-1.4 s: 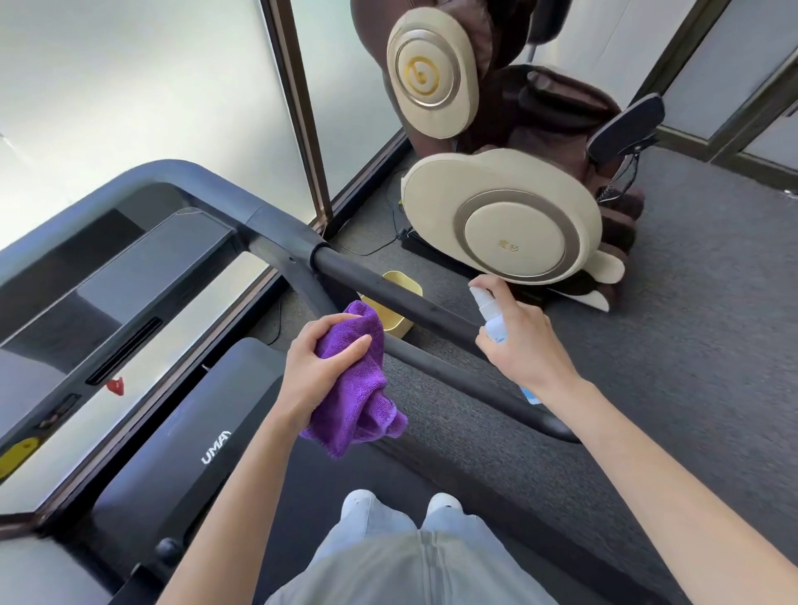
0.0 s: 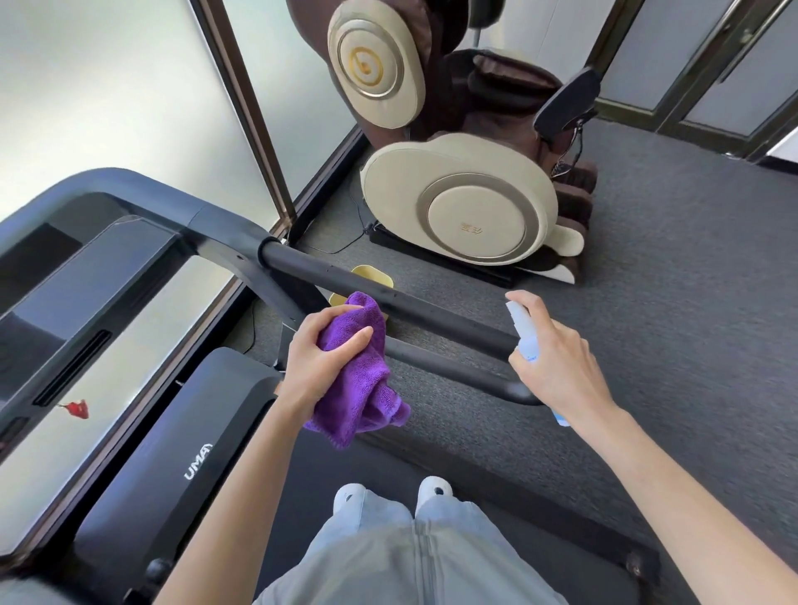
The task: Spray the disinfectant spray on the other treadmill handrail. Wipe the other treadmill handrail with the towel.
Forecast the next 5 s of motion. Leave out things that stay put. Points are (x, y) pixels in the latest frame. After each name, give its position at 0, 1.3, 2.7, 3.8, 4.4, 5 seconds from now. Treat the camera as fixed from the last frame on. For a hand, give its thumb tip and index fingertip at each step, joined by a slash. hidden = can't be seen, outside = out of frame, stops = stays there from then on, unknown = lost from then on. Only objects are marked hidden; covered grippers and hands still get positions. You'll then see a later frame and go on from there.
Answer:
purple towel: (355, 372) (366, 299) (325, 277) (382, 293) (336, 276) (421, 314)
small white and blue spray bottle: (536, 359) (508, 338) (527, 350) (523, 296) (484, 263) (529, 291)
left hand: (372, 328)/(362, 308) (402, 272)/(379, 283) (348, 258)/(349, 257) (399, 259)/(380, 262) (351, 259)/(327, 250) (423, 291)/(400, 286)
right hand: (521, 350)/(509, 294) (488, 325)/(487, 273) (499, 335)/(500, 282) (495, 298)/(472, 254) (454, 268)/(440, 223) (509, 302)/(505, 277)

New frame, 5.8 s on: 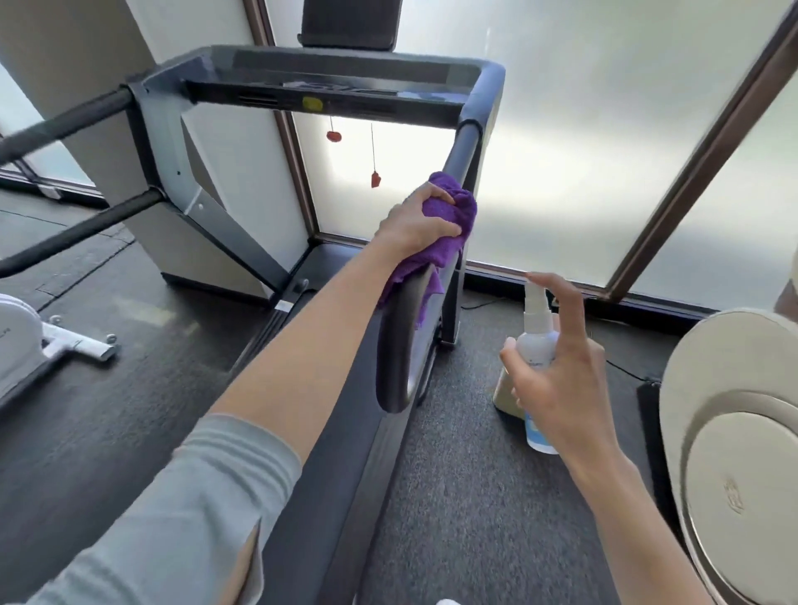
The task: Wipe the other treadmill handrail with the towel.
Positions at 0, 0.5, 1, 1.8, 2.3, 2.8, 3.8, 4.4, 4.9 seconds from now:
purple towel: (436, 234) (416, 282) (446, 203) (462, 165) (431, 244) (413, 292) (450, 392) (508, 397) (507, 392)
small white and blue spray bottle: (540, 367) (511, 372) (523, 306) (533, 244) (505, 334) (533, 357) (492, 318) (462, 319) (466, 310)
left hand: (463, 230)/(456, 203) (440, 283)/(440, 252) (468, 199)/(466, 174) (481, 162)/(479, 137) (455, 243)/(453, 209) (437, 283)/(422, 261) (444, 371)/(426, 376) (491, 391)/(479, 400) (489, 382)/(477, 387)
right hand: (507, 341)/(525, 279) (484, 347)/(500, 288) (500, 290)/(515, 236) (508, 236)/(519, 185) (478, 317)/(486, 263) (501, 345)/(508, 292) (469, 324)/(443, 296) (449, 325)/(418, 311) (455, 316)/(424, 301)

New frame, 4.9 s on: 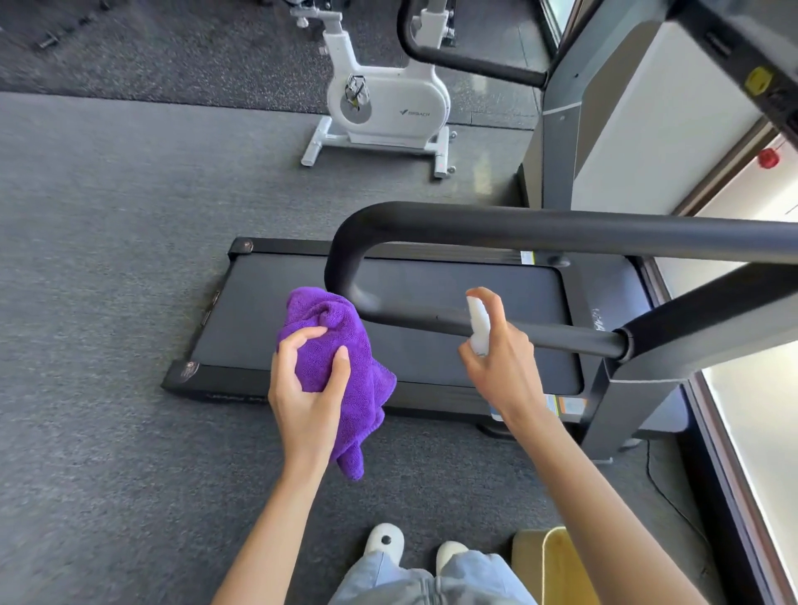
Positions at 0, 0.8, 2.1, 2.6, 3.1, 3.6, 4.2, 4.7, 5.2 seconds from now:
purple towel: (335, 371) (402, 368) (413, 307) (437, 324) (414, 322) (505, 338) (537, 337) (479, 334) (566, 343)
small white and blue spray bottle: (489, 355) (570, 383) (589, 381) (592, 373) (589, 365) (641, 384) (674, 406) (673, 414) (692, 440)
left hand: (341, 348)/(326, 330) (414, 347)/(400, 330) (440, 300)/(425, 262) (476, 293)/(451, 307) (446, 290)/(421, 304) (543, 324)/(515, 306) (589, 320)/(553, 325) (523, 350)/(501, 296) (620, 337)/(586, 320)
right hand: (473, 343)/(470, 296) (553, 368)/(562, 321) (568, 364)/(582, 316) (569, 356)/(583, 310) (567, 348)/(581, 301) (616, 365)/(637, 319) (648, 385)/(676, 341) (645, 393)/(673, 346) (665, 416)/(697, 373)

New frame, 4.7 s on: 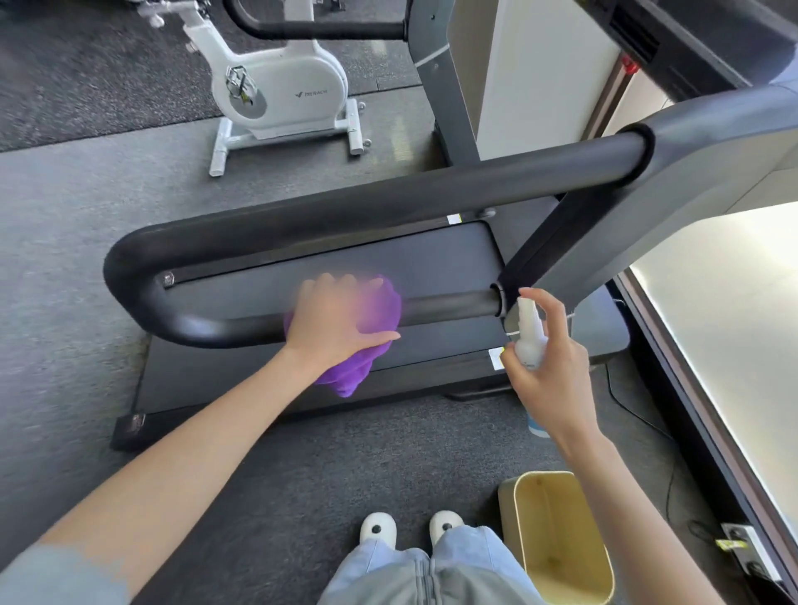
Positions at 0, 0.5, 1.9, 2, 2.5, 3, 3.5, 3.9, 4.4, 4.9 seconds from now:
purple towel: (349, 328) (444, 312) (417, 315) (443, 311) (277, 338) (343, 322) (451, 311) (308, 328) (165, 392) (176, 306)
small white and blue spray bottle: (534, 365) (560, 384) (546, 398) (555, 395) (487, 368) (487, 389) (539, 410) (459, 378) (393, 371) (376, 371)
left hand: (394, 333)/(367, 282) (490, 293)/(462, 282) (459, 289)/(434, 296) (487, 291)/(459, 287) (308, 314)/(285, 303) (382, 300)/(363, 303) (494, 309)/(476, 266) (353, 340)/(335, 290) (154, 363)/(97, 359) (180, 274)/(95, 266)
right hand: (511, 349)/(519, 296) (537, 365)/(553, 315) (519, 372)/(537, 319) (526, 368)/(547, 314) (462, 348)/(468, 289) (465, 366)/(472, 314) (512, 388)/(523, 334) (434, 357)/(434, 303) (368, 356)/(353, 301) (355, 358)/(338, 305)

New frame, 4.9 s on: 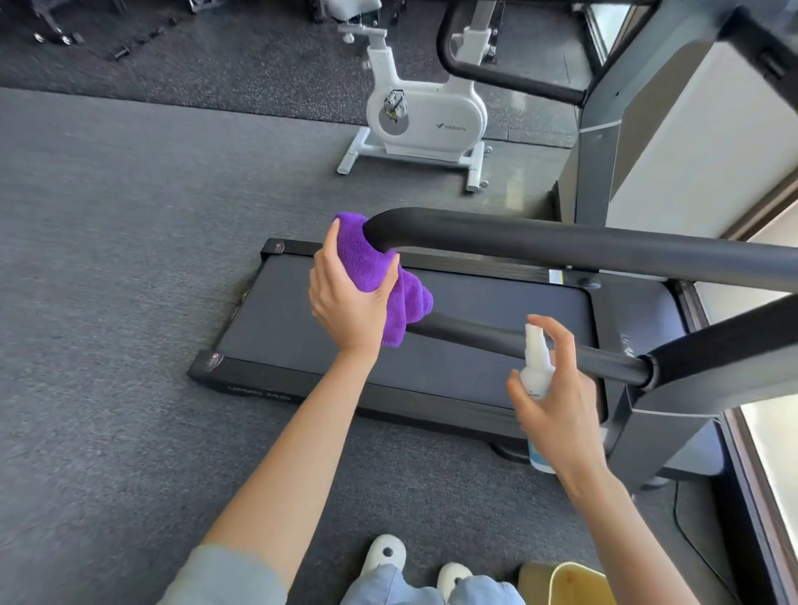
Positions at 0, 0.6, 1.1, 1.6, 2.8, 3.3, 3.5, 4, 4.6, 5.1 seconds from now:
purple towel: (379, 277) (381, 285) (413, 320) (518, 341) (531, 348) (446, 333) (481, 300) (502, 243) (675, 280) (735, 301)
small white and blue spray bottle: (540, 397) (558, 398) (576, 411) (685, 445) (710, 453) (624, 424) (617, 420) (656, 422) (733, 446) outside
left hand: (395, 252)/(336, 225) (398, 255)/(329, 233) (409, 281)/(341, 305) (504, 308)/(452, 345) (526, 317)/(472, 340) (443, 297)/(379, 296) (453, 253)/(405, 261) (472, 203)/(449, 215) (653, 223)/(599, 240) (737, 243)/(658, 249)
right hand: (515, 377)/(526, 325) (531, 376)/(547, 325) (547, 387)/(562, 336) (645, 421)/(675, 372) (665, 425)/(709, 374) (584, 402)/(607, 348) (578, 398)/(601, 346) (612, 398)/(647, 344) (689, 414)/(735, 363) (783, 430)/outside

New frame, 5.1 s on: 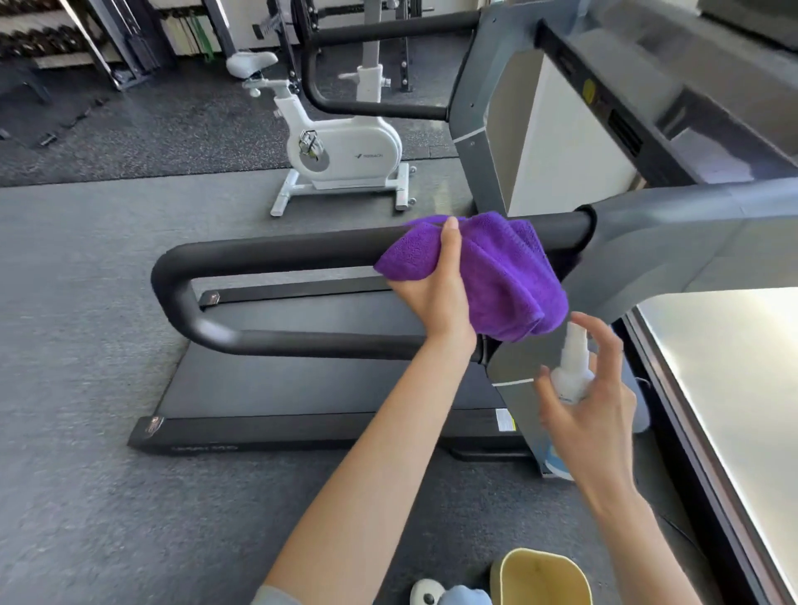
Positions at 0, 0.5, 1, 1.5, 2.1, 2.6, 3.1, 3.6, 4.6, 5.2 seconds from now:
purple towel: (480, 271) (469, 278) (443, 265) (373, 278) (264, 334) (267, 355) (263, 352) (372, 352) (332, 353) (333, 352)
small white and blue spray bottle: (570, 399) (614, 406) (603, 408) (455, 379) (402, 385) (413, 391) (413, 383) (467, 402) (490, 325) (475, 325)
left hand: (455, 223)/(420, 239) (460, 230)/(424, 245) (400, 212)/(385, 238) (326, 224)/(320, 248) (229, 279)/(223, 282) (328, 339)/(309, 322) (319, 332)/(295, 331) (435, 336)/(414, 330) (396, 336)/(377, 323) (395, 338)/(377, 326)
right hand: (541, 374)/(567, 324) (581, 379)/(613, 327) (573, 382)/(603, 329) (437, 366)/(436, 311) (384, 370)/(384, 317) (398, 373)/(404, 322) (399, 364)/(404, 317) (453, 383)/(462, 335) (475, 293)/(490, 239) (466, 298)/(478, 239)

